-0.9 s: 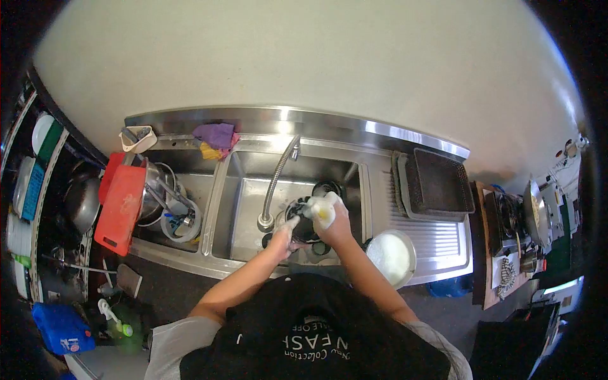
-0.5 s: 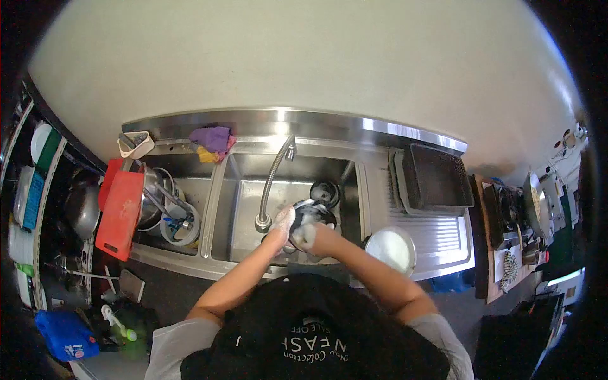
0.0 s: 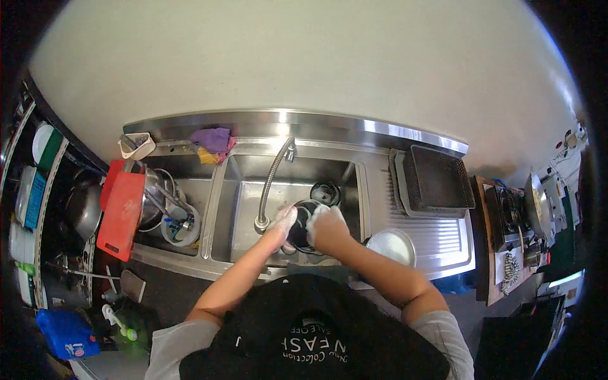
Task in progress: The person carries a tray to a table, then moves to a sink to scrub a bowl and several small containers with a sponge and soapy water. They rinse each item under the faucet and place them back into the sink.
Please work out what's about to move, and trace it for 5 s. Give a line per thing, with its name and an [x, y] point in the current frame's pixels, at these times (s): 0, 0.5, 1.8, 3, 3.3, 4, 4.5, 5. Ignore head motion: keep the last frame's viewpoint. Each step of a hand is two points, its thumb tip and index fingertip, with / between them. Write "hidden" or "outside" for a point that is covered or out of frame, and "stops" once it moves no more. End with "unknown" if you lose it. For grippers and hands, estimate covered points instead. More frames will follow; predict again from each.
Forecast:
yellow-green sponge: [318, 217] [298, 229] [320, 219] [390, 253] [390, 258] stops
round black bowl: [305, 226] [302, 208] [324, 204] [326, 195] stops
left hand: [294, 208]/[301, 208] [287, 202]/[291, 196] [292, 228]/[294, 232] [269, 160]/[276, 164] [273, 215]/[276, 215] [283, 221]/[288, 214] [276, 233]/[277, 233] [257, 235]/[264, 238]
right hand: [312, 233]/[313, 227] [295, 234]/[294, 224] [321, 221]/[319, 217] [382, 251]/[391, 239] [332, 225]/[335, 210] [268, 229]/[262, 215] [286, 229]/[283, 223] [270, 229]/[266, 232]

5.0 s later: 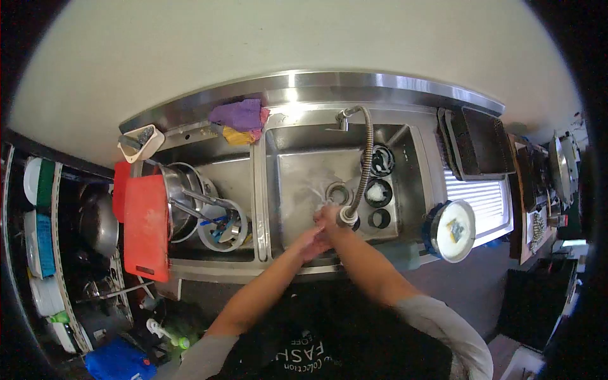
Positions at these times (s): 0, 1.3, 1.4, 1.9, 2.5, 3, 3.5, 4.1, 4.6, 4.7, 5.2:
chrome faucet handle: [337, 126] [337, 126] [337, 126] [337, 126] [337, 126] [337, 126] [337, 126] [337, 126] [348, 124] [349, 125] [356, 121]
left hand: [324, 224]/[330, 225] [345, 213]/[340, 208] [340, 217]/[332, 212] [331, 205]/[337, 209] [332, 203]/[334, 199] [345, 221]/[340, 210] [329, 206]/[340, 211] [341, 153]/[345, 147] [350, 134]/[356, 131] [351, 136]/[352, 133] [358, 144]/[362, 140]
right hand: [323, 207]/[319, 210] [323, 209]/[325, 210] [316, 215]/[320, 211] [322, 213]/[322, 209] [342, 203]/[333, 203] [329, 222]/[330, 214] [325, 208]/[323, 204] [327, 216]/[326, 215] [363, 238]/[366, 223] [366, 242]/[369, 227] [408, 287]/[416, 270]

